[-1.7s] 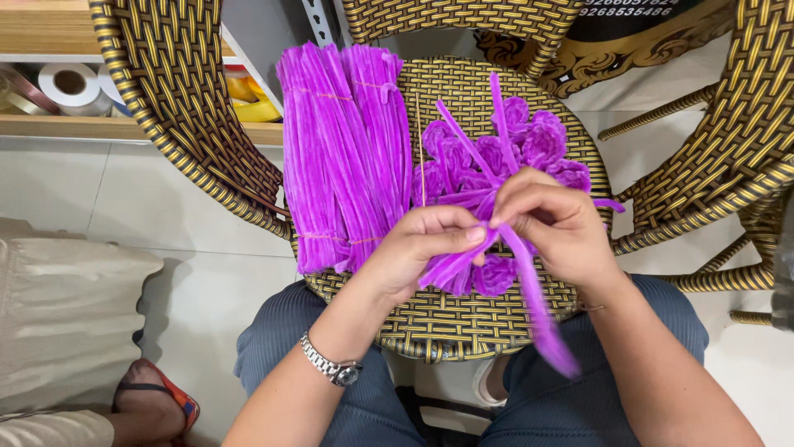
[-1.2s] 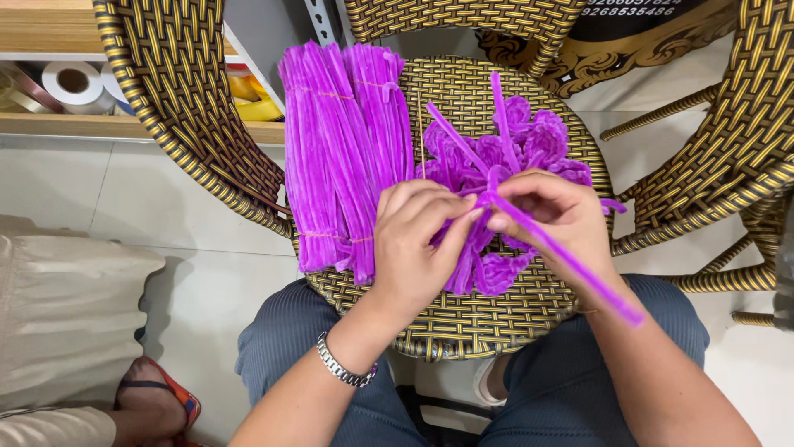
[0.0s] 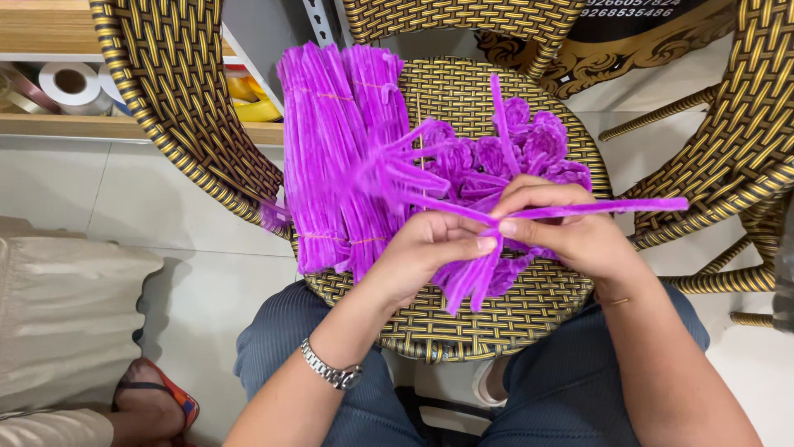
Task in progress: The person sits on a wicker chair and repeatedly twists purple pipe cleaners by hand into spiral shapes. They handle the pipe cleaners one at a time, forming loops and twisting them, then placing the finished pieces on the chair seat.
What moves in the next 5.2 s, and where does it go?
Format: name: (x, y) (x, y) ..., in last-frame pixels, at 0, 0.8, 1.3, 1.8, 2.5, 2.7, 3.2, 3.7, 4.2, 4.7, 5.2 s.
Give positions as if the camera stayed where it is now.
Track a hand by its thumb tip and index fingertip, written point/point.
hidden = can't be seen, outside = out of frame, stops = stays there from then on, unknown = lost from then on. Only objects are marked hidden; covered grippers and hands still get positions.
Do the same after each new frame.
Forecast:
twisted purple pipe cleaner bundle: (495, 228) (503, 236) (464, 191) (457, 203) (465, 198) (466, 204) (464, 204) (483, 174) (478, 184) (483, 202) (487, 218)
star-shaped purple pipe cleaner piece: (382, 168) (442, 185) (489, 181) (484, 173) (484, 173) (484, 173) (484, 173) hidden hidden hidden hidden
left hand: (495, 244)/(501, 234) (499, 257)/(506, 232) (467, 210)/(460, 180) (459, 192)/(461, 185) (474, 225)/(467, 184) (475, 230)/(472, 193) (479, 219)/(474, 199) (365, 174)/(359, 135) (396, 188)/(395, 164) (399, 191)/(372, 178) (392, 164)/(393, 169)
right hand: (501, 227)/(490, 218) (464, 217)/(461, 199) (511, 197)/(508, 191) (471, 221)/(466, 211) (494, 209)/(485, 203) (508, 196)/(499, 194) (499, 196)/(494, 180) (519, 180)/(528, 164) (480, 228)/(472, 214) (476, 230)/(490, 227) (473, 202)/(463, 194)

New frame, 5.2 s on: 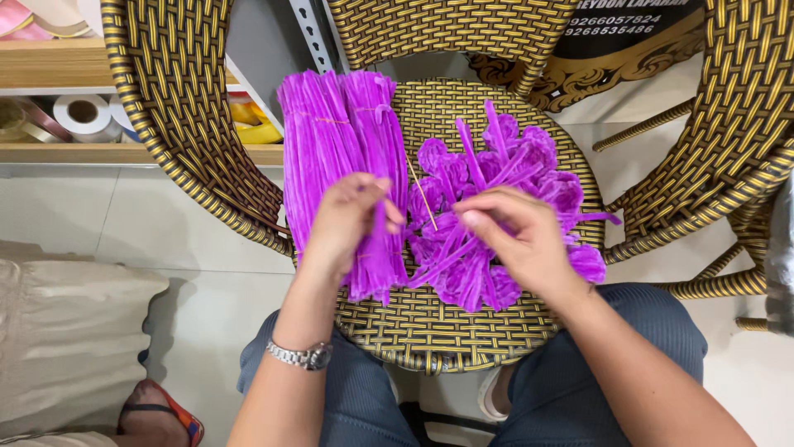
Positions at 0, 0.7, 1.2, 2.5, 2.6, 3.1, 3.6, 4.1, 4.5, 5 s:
bunch of long purple pipe cleaners: (378, 223) (496, 171) (446, 202) (423, 221) (388, 215) (337, 212) (410, 239) (461, 230) (434, 223) (357, 223)
left hand: (386, 181)/(388, 185) (401, 197)/(397, 199) (435, 231)/(425, 236) (472, 219)/(482, 224) (392, 174)/(427, 190) (273, 158)/(339, 189) (434, 189)/(431, 237) (488, 228)/(494, 234) (456, 207)/(466, 219) (332, 162)/(360, 173)
right hand: (464, 215)/(455, 208) (484, 204)/(463, 196) (450, 219)/(430, 223) (434, 269)/(447, 301) (443, 272)/(446, 302) (499, 243)/(473, 247) (494, 217)/(474, 201) (482, 210)/(478, 215) (482, 213)/(478, 204) (485, 280)/(458, 258)

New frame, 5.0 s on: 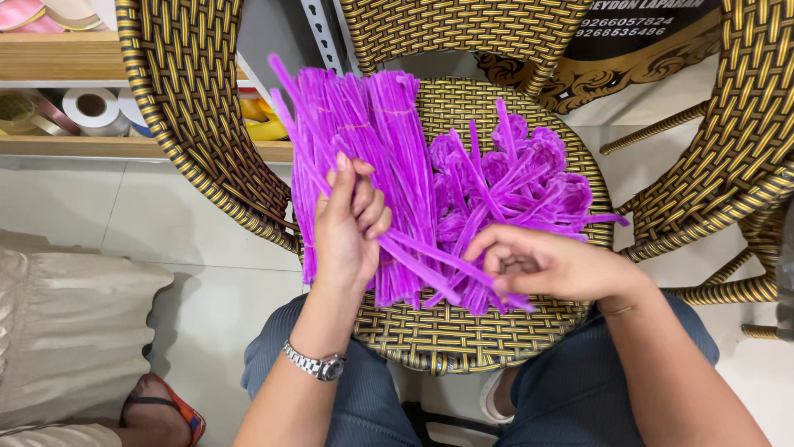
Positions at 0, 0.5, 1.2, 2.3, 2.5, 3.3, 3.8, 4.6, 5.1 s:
bunch of long purple pipe cleaners: (366, 221) (414, 216) (448, 224) (395, 212) (387, 211) (364, 199) (367, 200) (375, 208) (375, 207)
left hand: (342, 160)/(369, 171) (433, 195)/(443, 207) (464, 219)/(468, 246) (378, 173)/(404, 179) (366, 171)/(393, 174) (365, 168)/(364, 142) (376, 172)/(373, 148) (389, 179)/(380, 163) (394, 179)/(383, 165)
right hand: (492, 281)/(466, 258) (569, 184)/(548, 187) (520, 199)/(526, 192) (470, 246)/(481, 246) (457, 251)/(466, 256) (445, 271)/(447, 234) (448, 261)/(439, 247) (488, 226)/(490, 203) (485, 225)/(487, 205)

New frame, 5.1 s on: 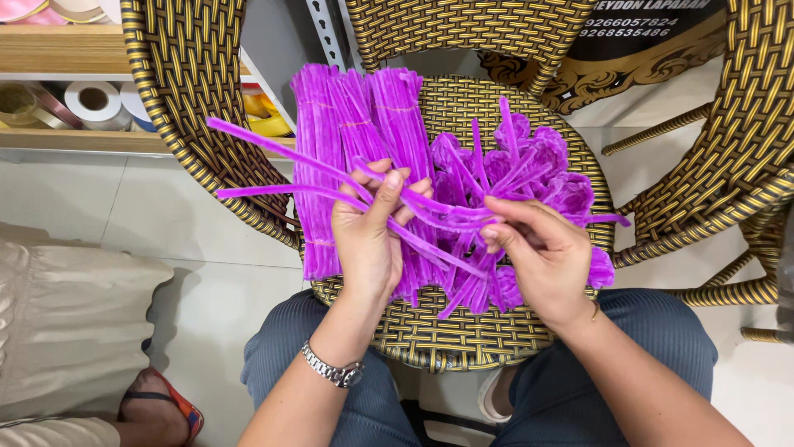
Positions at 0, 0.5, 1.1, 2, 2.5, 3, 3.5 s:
bunch of long purple pipe cleaners: (378, 204) (377, 202) (379, 203) (391, 214) (401, 201) (474, 237) (459, 241)
left hand: (398, 176)/(387, 162) (394, 175)/(384, 159) (400, 176)/(390, 162) (369, 172)/(399, 180) (438, 199)/(451, 215) (488, 251)/(479, 284) (476, 241)/(486, 280)
right hand: (488, 224)/(490, 204) (489, 226)/(494, 200) (486, 232)/(487, 218) (501, 209)/(501, 211) (481, 234)/(476, 231) (519, 187)/(529, 156) (536, 176)/(529, 180)

